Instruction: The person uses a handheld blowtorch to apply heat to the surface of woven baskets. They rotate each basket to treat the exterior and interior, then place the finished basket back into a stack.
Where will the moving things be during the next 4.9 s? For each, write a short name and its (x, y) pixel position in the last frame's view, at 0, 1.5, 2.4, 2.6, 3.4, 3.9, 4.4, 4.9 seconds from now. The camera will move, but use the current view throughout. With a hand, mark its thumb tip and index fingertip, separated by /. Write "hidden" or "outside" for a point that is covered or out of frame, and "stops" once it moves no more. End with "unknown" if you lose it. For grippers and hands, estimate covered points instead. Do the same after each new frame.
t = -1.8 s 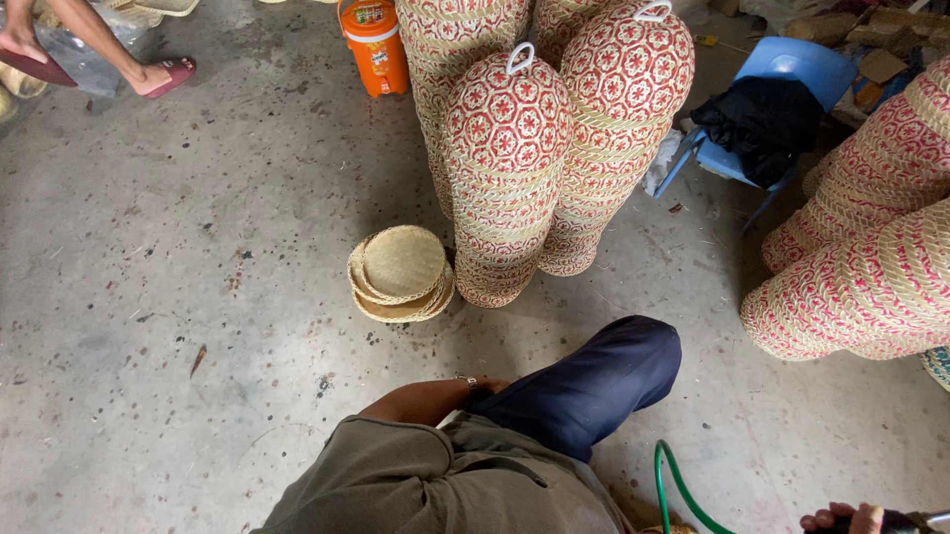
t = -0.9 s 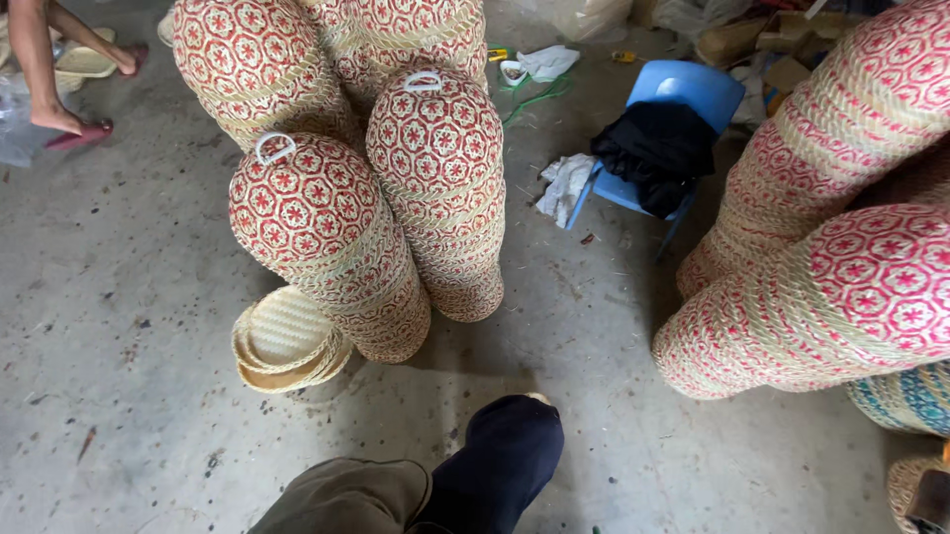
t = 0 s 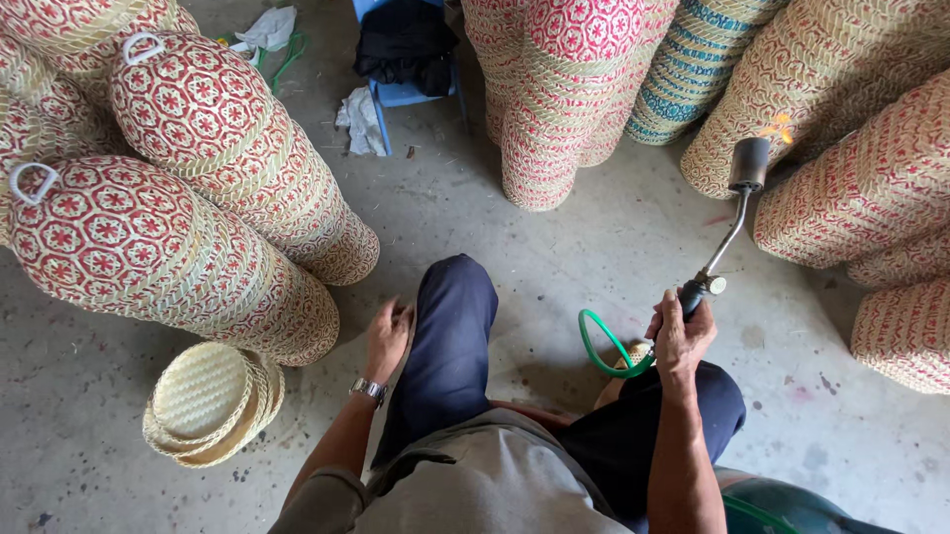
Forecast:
blowtorch with green hose: (723, 248) (734, 201) (752, 212) (756, 213) (727, 203) (713, 229) (703, 246) (699, 245)
tall stack of pink woven baskets: (561, 96) (590, 79) (568, 208) (561, 223) (566, 207) (556, 231) stops
pink woven dome basket: hidden hidden hidden hidden hidden hidden (530, 342) (481, 241)
pink woven dome basket: (582, 25) (637, 3) (548, 235) (518, 267) (518, 306) (511, 331) (555, 392) (555, 392)
left hand: (410, 309)/(398, 296) outside (455, 267)/(448, 242) (451, 299)/(430, 274) (500, 327)/(475, 299) (498, 344)/(497, 331) (521, 331)/(510, 334) (469, 252)/(466, 252)
right hand: (671, 293)/(670, 297) (692, 242)/(693, 245) (708, 254)/(707, 262) (712, 253)/(710, 263) (696, 243)/(694, 251) (690, 258)/(688, 265) (686, 254)/(682, 270) (676, 252)/(681, 278)

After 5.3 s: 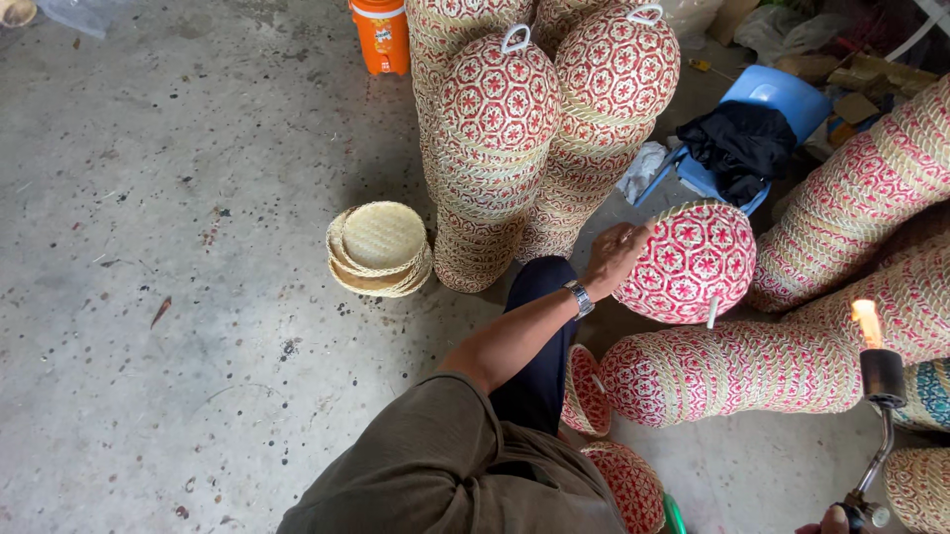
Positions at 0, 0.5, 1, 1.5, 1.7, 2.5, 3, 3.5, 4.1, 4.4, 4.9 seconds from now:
blowtorch with green hose: (879, 457) (790, 388) (738, 389) (772, 399) (793, 406) (777, 408) (750, 388) (723, 390) (791, 414) (798, 422) (814, 420)
pink woven dome basket: (684, 263) (669, 195) (670, 180) (672, 202) (662, 223) (674, 249) (678, 256) (663, 220) (690, 216) (694, 228) (677, 227)
left hand: (649, 226)/(640, 246) (595, 161)/(609, 165) (581, 154)/(609, 154) (601, 143)/(620, 147) (627, 152)/(598, 175) (639, 212)/(643, 226) (649, 256)/(657, 251) (603, 205)/(617, 205) (623, 174)/(637, 174) (637, 183)/(648, 187) (608, 168)/(623, 173)
right hand: (835, 469)/(810, 494) (784, 473)/(774, 500) (733, 459)/(732, 486) (770, 473)/(753, 503) (791, 474)/(768, 501) (781, 472)/(773, 495) (755, 454)/(761, 465) (729, 465)/(727, 478) (786, 489)/(766, 518) (795, 503)/outside (818, 505)/(792, 524)

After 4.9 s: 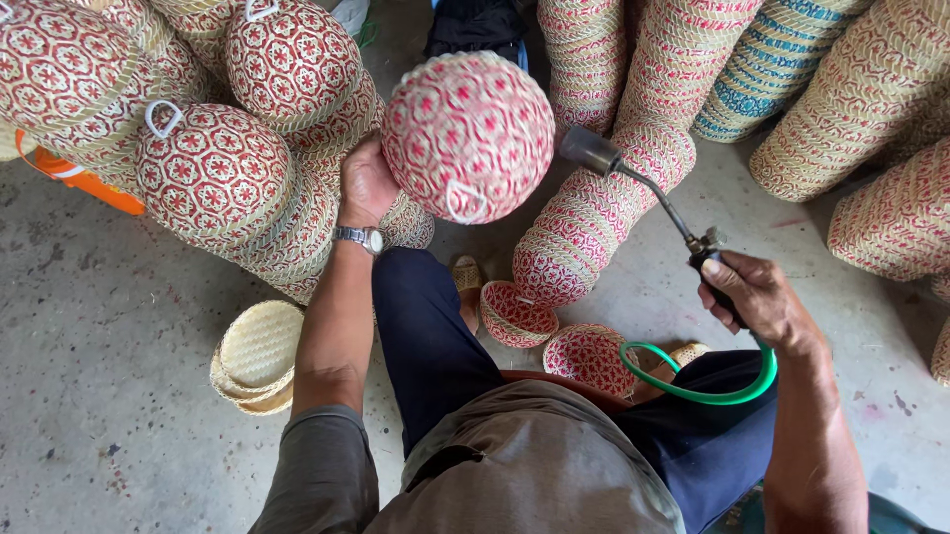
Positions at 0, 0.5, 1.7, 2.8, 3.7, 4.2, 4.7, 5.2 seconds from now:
blowtorch with green hose: (665, 205) (615, 224) (669, 170) (659, 185) (573, 242) (578, 249) (557, 209) (644, 223)
pink woven dome basket: (469, 136) (502, 122) (518, 138) (588, 278) (499, 165) (476, 152) (530, 171) (504, 169)
left hand: (376, 132)/(392, 127) (442, 149)/(460, 142) (502, 222)/(507, 214) (519, 252)/(529, 242) (474, 225)/(456, 205) (459, 219)/(430, 202) (494, 230)/(487, 211) (458, 206)/(453, 187)
right hand: (708, 265)/(705, 291) (653, 283)/(660, 313) (688, 222)/(692, 241) (652, 264)/(672, 267) (599, 294)/(609, 287) (608, 299)/(620, 291) (589, 266)/(600, 260) (665, 283)/(669, 302)

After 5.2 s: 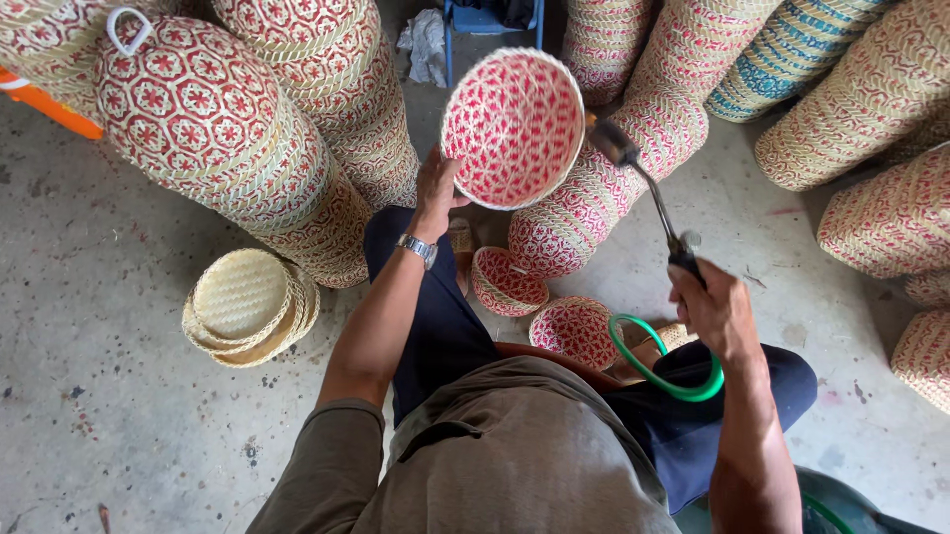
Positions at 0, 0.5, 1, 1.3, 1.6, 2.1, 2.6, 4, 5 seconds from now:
blowtorch with green hose: (659, 203) (662, 177) (656, 180) (673, 184) (652, 222) (664, 218) (673, 187) (739, 191) (708, 165)
pink woven dome basket: (514, 129) (554, 256) (563, 239) (541, 200) (529, 145) (503, 99) (521, 109) (499, 145) (487, 155)
left hand: (460, 165)/(456, 142) (491, 215)/(495, 224) (562, 339)/(571, 306) (512, 234)/(514, 232) (464, 140)/(475, 146) (433, 124)/(453, 107) (457, 129)/(474, 129) (446, 158)/(457, 154) (490, 323)/(487, 327)
right hand: (672, 268)/(672, 288) (629, 246)/(656, 251) (632, 248)/(643, 259) (674, 249)/(671, 272) (690, 293)/(687, 320) (686, 285)/(683, 314) (695, 261)/(695, 290) (738, 256)/(723, 283) (707, 215)/(697, 228)

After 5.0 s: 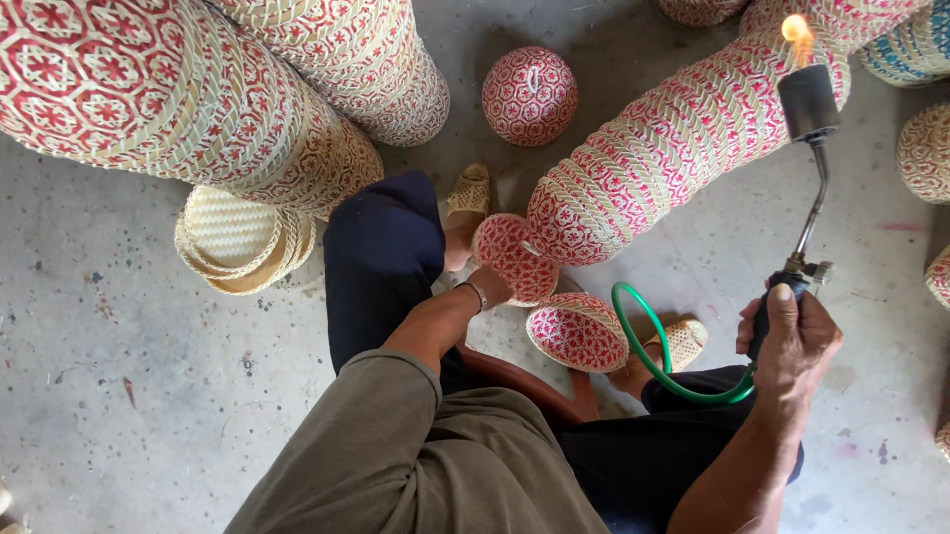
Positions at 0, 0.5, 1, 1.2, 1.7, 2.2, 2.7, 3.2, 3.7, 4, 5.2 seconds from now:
blowtorch with green hose: (812, 218) (770, 229) (711, 290) (712, 297) (661, 305) (736, 279) (739, 277) (676, 274) (644, 308) (646, 305) (674, 298)
pink woven dome basket: (515, 258) (511, 282) (446, 286) (454, 239) (430, 196) (409, 370) (436, 373) (481, 240) (491, 164) (498, 154) (475, 306)
left hand: (500, 296)/(498, 297) (518, 245)/(514, 241) (412, 89)/(442, 107) (405, 72)/(450, 56) (402, 61)/(449, 40) (453, 74)/(466, 104) (491, 129)/(497, 146) (486, 106)/(509, 94) (461, 99)/(483, 81) (459, 95)/(482, 79) (506, 118)/(527, 104)
right hand: (781, 285)/(762, 293) (751, 298)/(731, 315) (723, 378)/(706, 403) (715, 388)/(698, 408) (676, 388)/(666, 411) (738, 381)/(722, 406) (743, 358)/(736, 389) (682, 373)/(695, 373) (670, 384)/(678, 377) (678, 384)/(681, 376) (708, 381)/(707, 385)

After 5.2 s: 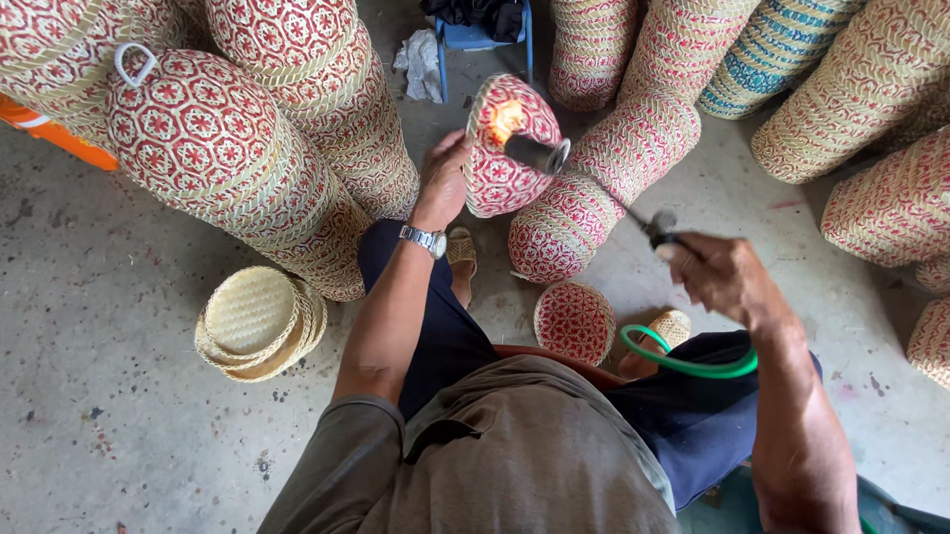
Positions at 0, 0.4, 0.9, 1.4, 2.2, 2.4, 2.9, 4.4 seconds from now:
blowtorch with green hose: (623, 208) (649, 210) (665, 197) (664, 197) (679, 145) (690, 143) (687, 159) (584, 202)
pink woven dome basket: (511, 145) (486, 132) (499, 113) (506, 120) (574, 186) (594, 227) (575, 234) (498, 125)
left hand: (467, 141)/(478, 131) (495, 177)/(500, 157) (493, 211)/(505, 195) (496, 214)/(507, 199) (592, 274)/(603, 249) (578, 225)/(558, 169) (510, 217)/(516, 212) (476, 198)/(455, 182)
right hand: (668, 251)/(670, 263) (682, 262)/(690, 282) (691, 250)/(696, 276) (690, 247)/(699, 277) (636, 220)/(653, 227) (664, 222)/(683, 229) (677, 231)/(692, 237) (602, 266)/(617, 266)

